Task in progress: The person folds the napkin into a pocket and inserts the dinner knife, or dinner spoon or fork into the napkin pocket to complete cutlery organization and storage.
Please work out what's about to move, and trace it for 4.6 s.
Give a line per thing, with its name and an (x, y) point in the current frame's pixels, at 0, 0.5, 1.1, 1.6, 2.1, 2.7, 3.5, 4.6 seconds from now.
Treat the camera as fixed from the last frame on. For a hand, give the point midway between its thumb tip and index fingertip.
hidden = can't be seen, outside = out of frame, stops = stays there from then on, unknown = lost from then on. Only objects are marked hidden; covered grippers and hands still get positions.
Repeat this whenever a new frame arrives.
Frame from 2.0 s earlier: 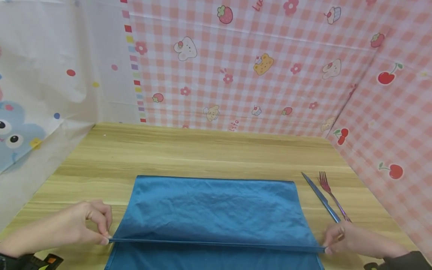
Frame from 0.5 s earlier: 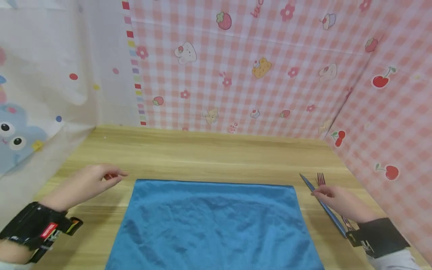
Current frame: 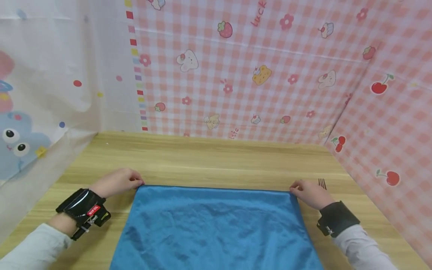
blue cloth napkin: (217, 229) (217, 229) (215, 210) (215, 210) (215, 214) (215, 214) (200, 203) (199, 197)
left hand: (146, 183) (148, 184) (150, 168) (149, 169) unknown
right hand: (286, 189) (285, 189) (276, 170) (276, 173) (278, 173) (297, 227) (297, 239) (301, 232)

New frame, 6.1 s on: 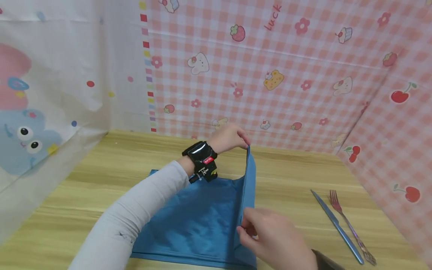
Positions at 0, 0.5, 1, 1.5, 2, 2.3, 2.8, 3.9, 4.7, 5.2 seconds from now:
blue cloth napkin: (211, 218) (199, 215) (194, 212) (186, 205) (185, 187) (182, 185) (183, 186) (178, 203) (176, 205) (187, 210)
left hand: (247, 145) (230, 138) (214, 134) (197, 133) (182, 132) (174, 134) (166, 139) (152, 157) (156, 165) (167, 167)
right hand: (240, 228) (224, 222) (207, 219) (199, 215) (182, 211) (174, 211) (160, 212) (130, 230) (165, 238) (219, 239)

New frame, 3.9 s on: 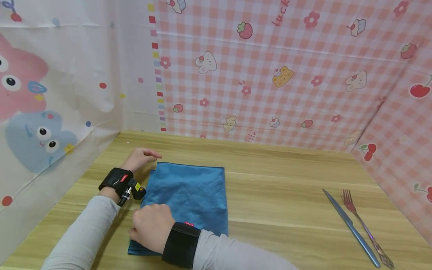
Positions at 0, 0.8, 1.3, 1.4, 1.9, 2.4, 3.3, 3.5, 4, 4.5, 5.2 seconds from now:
blue cloth napkin: (187, 201) (185, 203) (196, 208) (206, 209) (232, 208) (233, 205) (231, 200) (228, 203) (227, 207) (227, 211) (226, 211)
left hand: (161, 156) (165, 164) (176, 166) (185, 166) (208, 163) (206, 165) (203, 159) (201, 161) (200, 164) stops
right hand: (141, 226) (174, 235) (227, 237) (238, 238) (250, 237) (202, 239) (201, 224) (193, 230) (187, 238) (243, 181) (258, 171)

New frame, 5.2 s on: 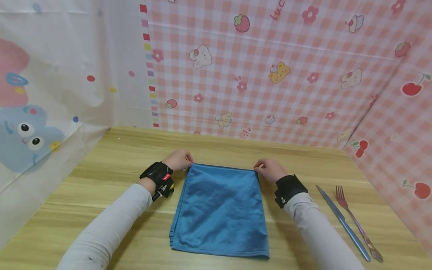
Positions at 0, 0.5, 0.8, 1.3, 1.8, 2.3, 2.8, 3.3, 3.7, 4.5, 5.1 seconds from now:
left hand: (193, 163) (190, 163) (188, 185) (188, 237) (188, 225) (193, 213) (199, 178) (197, 181) (197, 182) (196, 168) (193, 166)
right hand: (253, 168) (254, 171) (257, 202) (254, 245) (254, 249) (255, 236) (244, 183) (244, 187) (246, 170) (249, 186) (257, 245)

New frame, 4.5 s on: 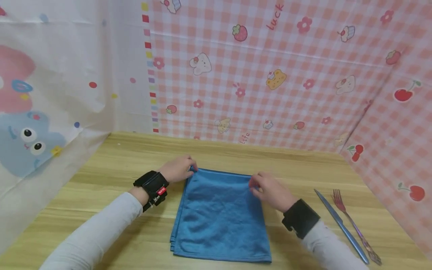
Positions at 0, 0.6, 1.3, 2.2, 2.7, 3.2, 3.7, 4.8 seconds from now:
left hand: (196, 171) (193, 170) (179, 186) (188, 204) (193, 174) (225, 196) (254, 246) (255, 230)
right hand: (248, 189) (257, 248) (274, 212) (257, 179) (252, 180) (258, 213) (263, 246) (264, 230)

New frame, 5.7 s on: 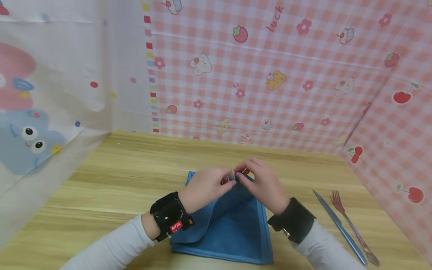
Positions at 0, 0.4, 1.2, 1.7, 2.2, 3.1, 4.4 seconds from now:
left hand: (232, 182) (214, 171) (200, 189) (178, 231) (173, 235) (172, 237) (173, 241)
right hand: (233, 172) (215, 159) (212, 151) (209, 150) (194, 155) (198, 159) (253, 178)

